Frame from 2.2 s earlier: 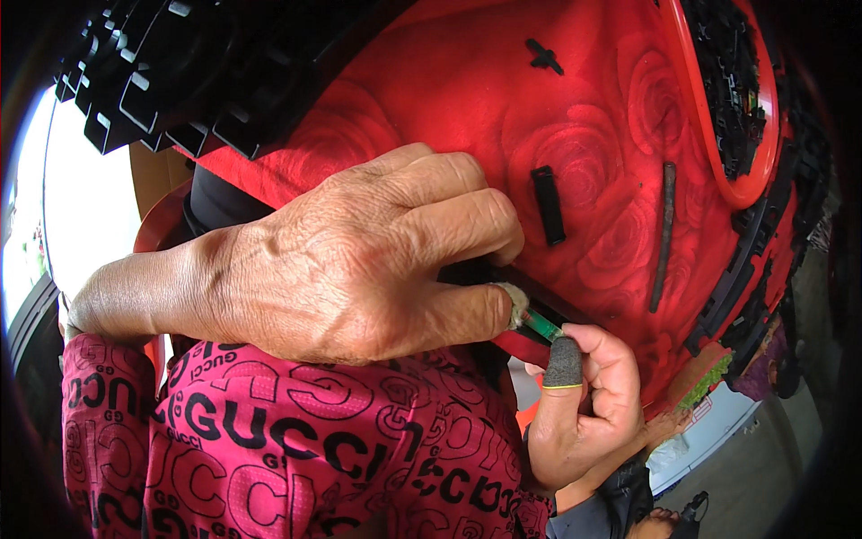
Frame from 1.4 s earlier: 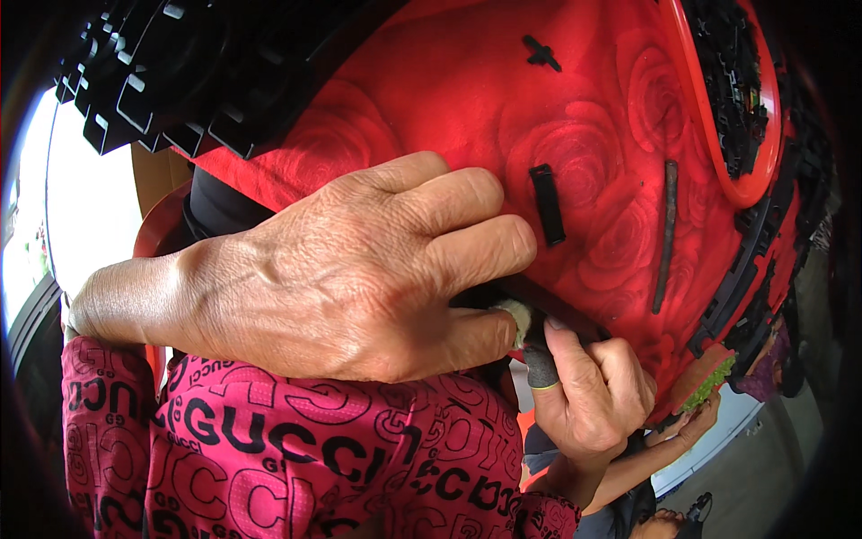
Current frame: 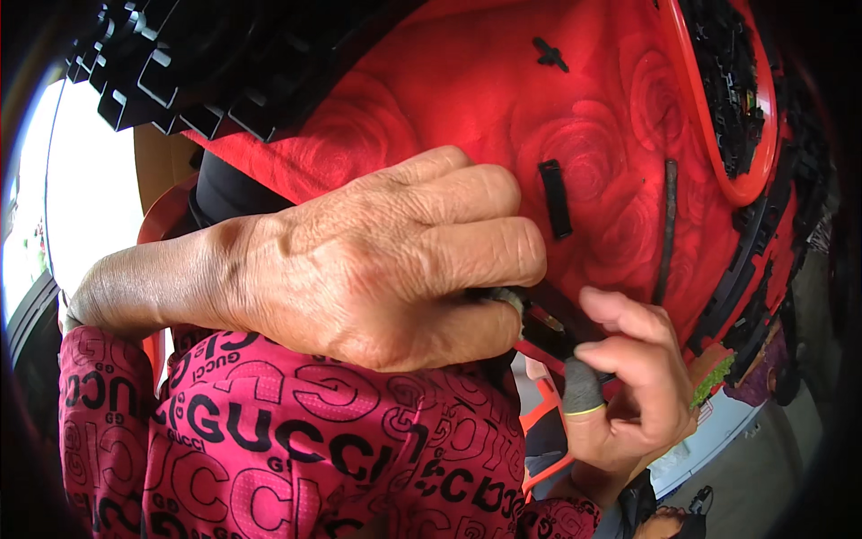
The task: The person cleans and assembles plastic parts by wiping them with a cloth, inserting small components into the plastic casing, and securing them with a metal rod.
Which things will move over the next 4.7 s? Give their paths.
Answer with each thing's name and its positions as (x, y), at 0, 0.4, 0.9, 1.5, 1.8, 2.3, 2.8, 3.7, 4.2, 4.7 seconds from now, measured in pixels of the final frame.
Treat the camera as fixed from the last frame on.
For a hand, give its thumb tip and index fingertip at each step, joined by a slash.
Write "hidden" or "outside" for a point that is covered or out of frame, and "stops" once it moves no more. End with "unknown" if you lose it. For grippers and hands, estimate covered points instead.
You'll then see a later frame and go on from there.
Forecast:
long black plastic casing: (536, 309) (535, 305) (540, 322) (542, 294) (540, 291) (546, 310) (538, 305) (529, 330) (510, 354) (534, 284)
green spirit level vial: hidden hidden hidden (562, 315) (559, 315) hidden hidden (553, 360) (527, 382) (550, 314)
left hand: (453, 323)/(470, 313) (458, 322)/(463, 310) (464, 342)/(461, 328) (463, 314)/(480, 296) (465, 315)/(490, 292) (470, 332)/(463, 316) (461, 331)/(458, 315) (480, 332)/(527, 257) (468, 355)/(503, 297) (476, 288)/(532, 231)
right hand: (564, 362)/(585, 325) (557, 336)/(559, 279) (563, 350)/(562, 290) (613, 346)/(568, 299) (592, 341)/(579, 284) (565, 340)/(573, 297) (560, 329)/(567, 286) (609, 401)/(591, 312) (578, 412)/(568, 332) (593, 337)/(598, 288)

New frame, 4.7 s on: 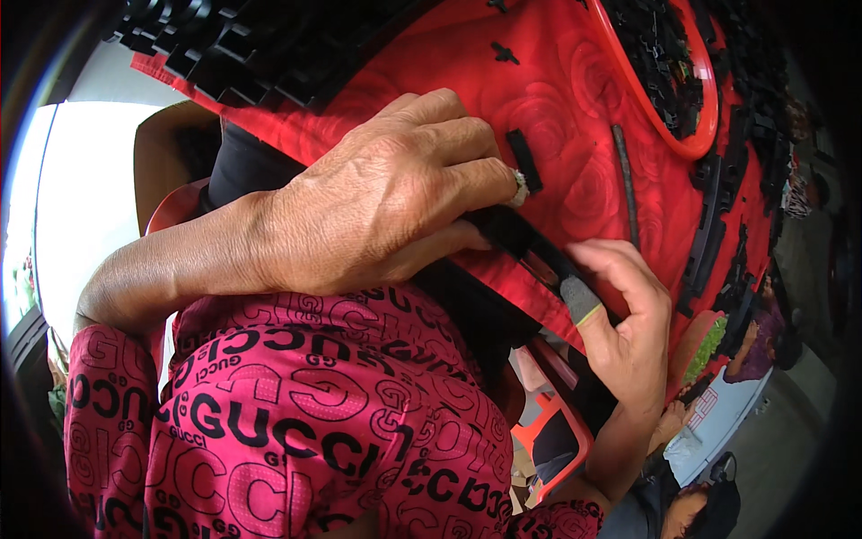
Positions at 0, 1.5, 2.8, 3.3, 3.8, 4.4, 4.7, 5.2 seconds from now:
long black plastic casing: (523, 245) (564, 221) (514, 244) (516, 239) (534, 258) (520, 290) (530, 299) (525, 291)
green spirit level vial: (541, 269) (580, 276) hidden hidden hidden hidden hidden hidden
small black rectangular clip: (524, 160) hidden (515, 177) (558, 253) (544, 280) (550, 309) (528, 332) (505, 332)
left hand: (473, 252)/(513, 194) (476, 178)/(510, 53) (446, 245)/(505, 203) (490, 274)/(522, 188) (486, 235)/(495, 200) (475, 311)/(476, 286) (483, 322)/(493, 303) (496, 318)/(495, 296)
right hand: (584, 291)/(579, 246) (610, 278)/(586, 263) (554, 204)/(552, 174) (571, 276)/(575, 270) (550, 294)/(563, 282) (575, 325)/(583, 303) (579, 358)/(583, 321) (589, 351)/(573, 309)

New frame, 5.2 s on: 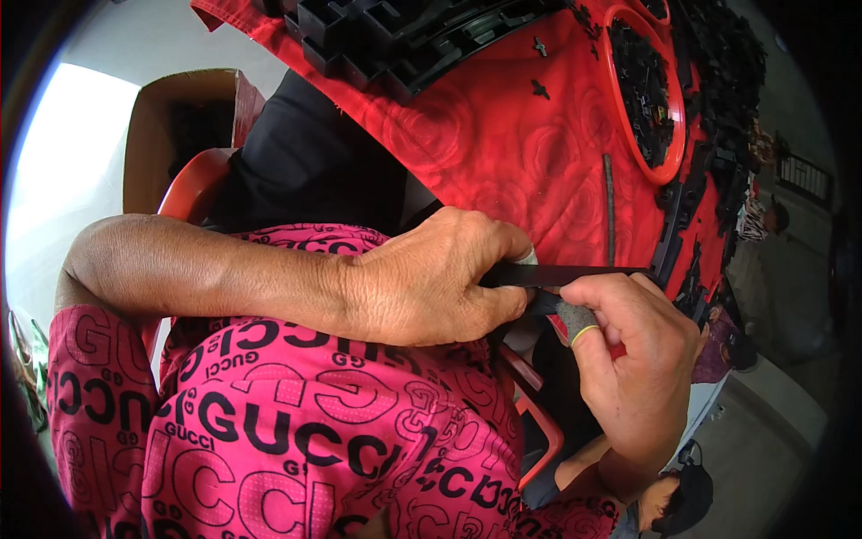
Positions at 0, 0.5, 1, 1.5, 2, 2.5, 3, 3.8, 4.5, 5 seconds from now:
long black plastic casing: (539, 280) (527, 284) (523, 274) (523, 273) (519, 271) (525, 268) (526, 271) (542, 289) (559, 287) (549, 278)
left hand: (513, 303)/(508, 286) (502, 306)/(498, 291) (506, 295)/(490, 290) (500, 289)/(487, 283) (506, 290)/(478, 283) (507, 289)/(487, 279) (507, 289)/(486, 283) (520, 305)/(508, 302) (538, 305)/(532, 296) (533, 298)/(525, 282)
right hand: (591, 327)/(582, 292) (565, 312)/(574, 278) (558, 284)/(565, 260) (555, 283)/(568, 256) (541, 286)/(552, 260) (552, 281)/(568, 251) (552, 283)/(579, 251) (580, 313)/(605, 279) (609, 308)/(638, 276) (597, 301)/(614, 267)

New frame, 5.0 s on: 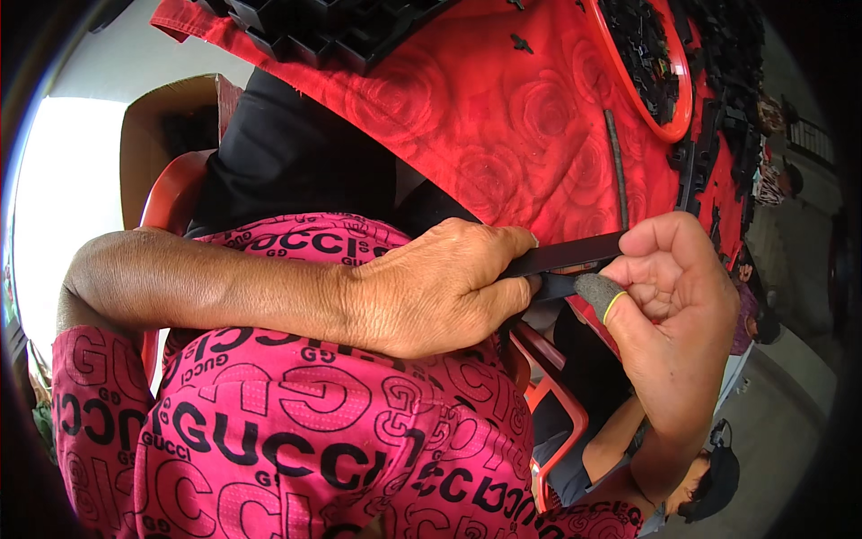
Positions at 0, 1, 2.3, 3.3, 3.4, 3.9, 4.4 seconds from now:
long black plastic casing: (547, 263) (521, 255) (525, 254) (521, 253) (522, 252) (524, 256) (536, 261)
left hand: (528, 289)/(520, 269) (506, 280)/(493, 269) (499, 274)/(478, 274) (495, 273)/(479, 266) (496, 275)/(480, 268) (499, 277)/(473, 277) (506, 280)/(488, 279)
right hand: (607, 287)/(626, 243) (568, 268)/(585, 245) (586, 283)/(588, 261) (561, 272)/(578, 267) (557, 273)/(576, 270) (565, 272)/(568, 273) (575, 290)/(588, 281)

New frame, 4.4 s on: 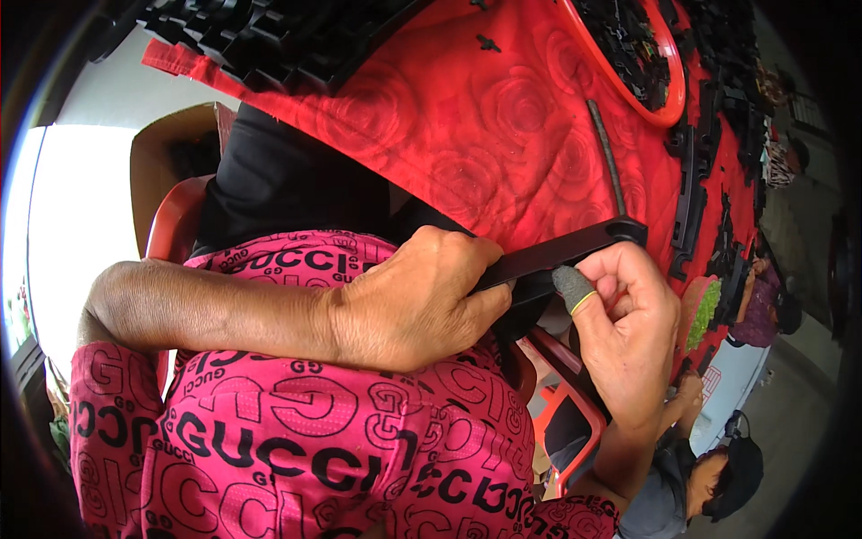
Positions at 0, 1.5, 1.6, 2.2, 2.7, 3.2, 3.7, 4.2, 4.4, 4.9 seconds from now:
long black plastic casing: (529, 264) (500, 151) (496, 161) (500, 159) (503, 170) (512, 167) (514, 167) (506, 176) (506, 179) (502, 183)
left hand: (498, 285)/(483, 285) (435, 228)/(494, 179) (435, 244)/(488, 194) (444, 239)/(486, 190) (448, 247)/(500, 185) (461, 246)/(508, 189) (453, 243)/(517, 180) (441, 257)/(500, 197) (441, 260)/(504, 198) (442, 260)/(509, 200)
right hand: (573, 291)/(584, 281) (552, 162)/(553, 139) (543, 162)/(553, 150) (554, 175)/(540, 135) (621, 146)/(611, 112) (597, 169)/(575, 129) (579, 150)/(554, 118) (577, 144)/(557, 116) (577, 147)/(559, 119) (572, 154)/(553, 122)

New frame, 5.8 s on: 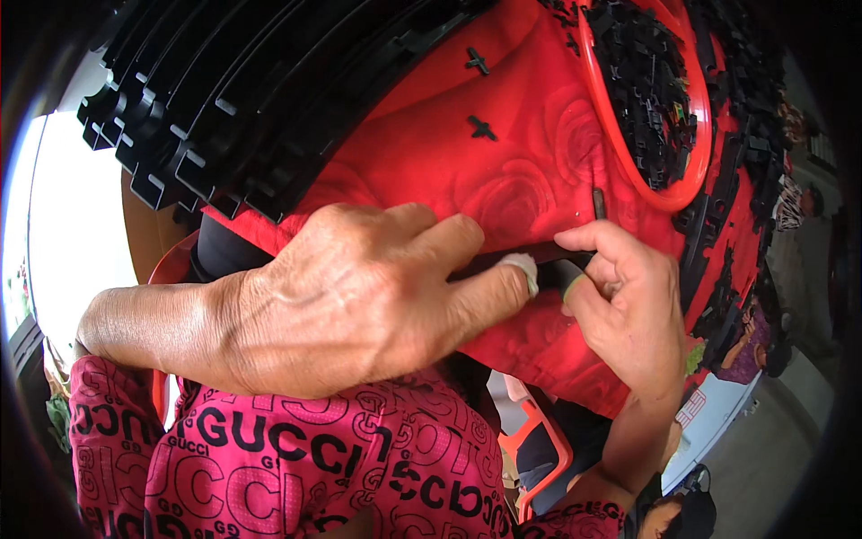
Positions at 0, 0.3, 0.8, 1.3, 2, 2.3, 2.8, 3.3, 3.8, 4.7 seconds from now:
long black plastic casing: (505, 259) (495, 267) (495, 261) (483, 272) (471, 277) (468, 284) (470, 294) (476, 278) stops
dark metal rod: (599, 209) (599, 209) (612, 247) (674, 327) (535, 264) (531, 280) (515, 285) (540, 276) stops
left hand: (445, 303)/(506, 262) (429, 298)/(492, 230) (416, 283)/(470, 253) (425, 309)/(461, 287) (417, 321)/(445, 305) (416, 326)/(437, 311) (426, 339)/(447, 324) (426, 324)/(441, 310) (422, 330)/(438, 313) (420, 330)/(438, 312)
right hand: (578, 277)/(568, 248) (616, 264)/(624, 232) (606, 281)/(620, 250) (716, 373)/(712, 341) (693, 313)/(630, 335) (690, 334)/(644, 356) (698, 345)/(620, 370) (709, 323)/(640, 346) (692, 324)/(633, 349) (700, 318)/(638, 342)

